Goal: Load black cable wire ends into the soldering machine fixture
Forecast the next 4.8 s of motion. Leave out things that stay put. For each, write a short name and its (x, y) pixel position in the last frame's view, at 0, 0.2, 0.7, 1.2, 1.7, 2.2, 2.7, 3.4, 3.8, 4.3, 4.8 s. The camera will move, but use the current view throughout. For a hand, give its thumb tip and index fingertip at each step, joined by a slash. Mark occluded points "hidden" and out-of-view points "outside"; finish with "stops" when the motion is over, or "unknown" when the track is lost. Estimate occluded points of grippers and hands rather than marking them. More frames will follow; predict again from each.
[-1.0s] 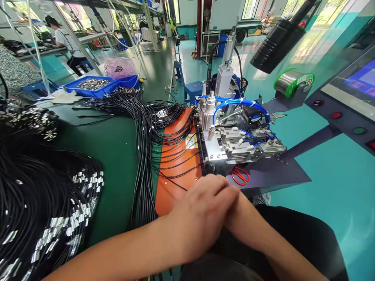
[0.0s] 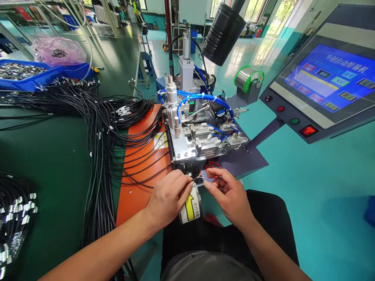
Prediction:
left hand: (191, 185)/(191, 185) (189, 183)/(191, 184) (189, 181)/(188, 186) (189, 181)/(189, 186) (189, 183)/(190, 186) (191, 185)/(191, 193) (192, 189)/(191, 195) (193, 187)/(190, 194) (193, 187)/(192, 193) (192, 184)/(187, 195) (192, 182)/(192, 186)
right hand: (208, 183)/(207, 173) (207, 183)/(207, 171) (202, 177)/(199, 175) (202, 176)/(198, 175) (201, 177)/(198, 178) (196, 178)/(197, 182) (198, 184)/(194, 183) (199, 181)/(199, 183) (199, 181)/(201, 184) (198, 176)/(198, 180) (203, 173)/(202, 181)

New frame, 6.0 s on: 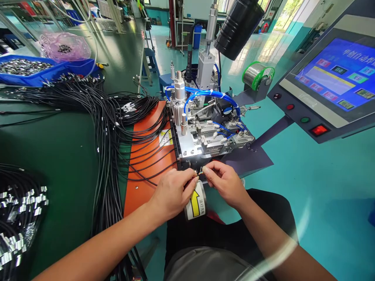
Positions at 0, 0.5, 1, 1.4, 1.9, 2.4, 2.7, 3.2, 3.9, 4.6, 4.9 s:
left hand: (196, 180)/(194, 186) (190, 177)/(197, 173) (187, 176)/(195, 173) (186, 177)/(194, 174) (185, 178)/(194, 174) stops
right hand: (205, 169)/(205, 176) (200, 167)/(201, 175) (199, 167)/(199, 174) (199, 168)/(199, 174) (199, 168)/(199, 174) (199, 168)/(199, 175) (201, 170)/(199, 178) (200, 173)/(201, 179) (203, 167)/(198, 170) (198, 168)/(200, 173) (198, 167)/(199, 174)

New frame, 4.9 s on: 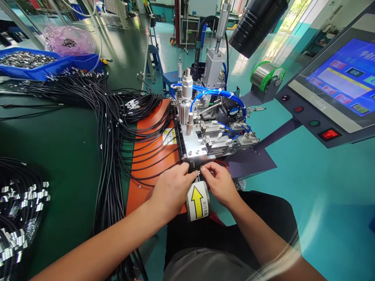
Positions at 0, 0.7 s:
left hand: (186, 180)/(196, 177) (184, 177)/(186, 180)

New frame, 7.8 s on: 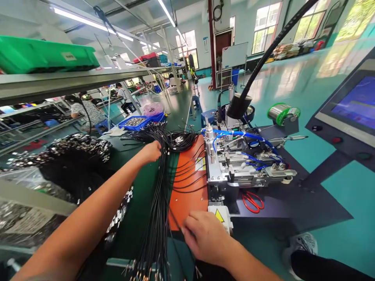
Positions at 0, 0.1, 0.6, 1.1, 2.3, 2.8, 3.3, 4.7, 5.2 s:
bunch of black cables: (161, 160) (158, 168) (150, 181) (150, 187) (196, 191) (192, 200) (189, 195) (187, 192) (187, 192)
black cable with stripped wire ends: hidden hidden hidden hidden hidden (212, 200) (224, 200) (219, 198) (219, 198)
left hand: (167, 148)/(165, 145) (163, 160)/(161, 157) (157, 176)/(154, 176) (158, 180)/(159, 175) (199, 205)/(208, 203) (205, 225)/(211, 210) (219, 203)/(223, 204) (218, 200)/(217, 205) (218, 201)/(217, 206)
right hand: (185, 231)/(186, 232) (183, 234)/(186, 233) (178, 249)/(177, 245) unknown

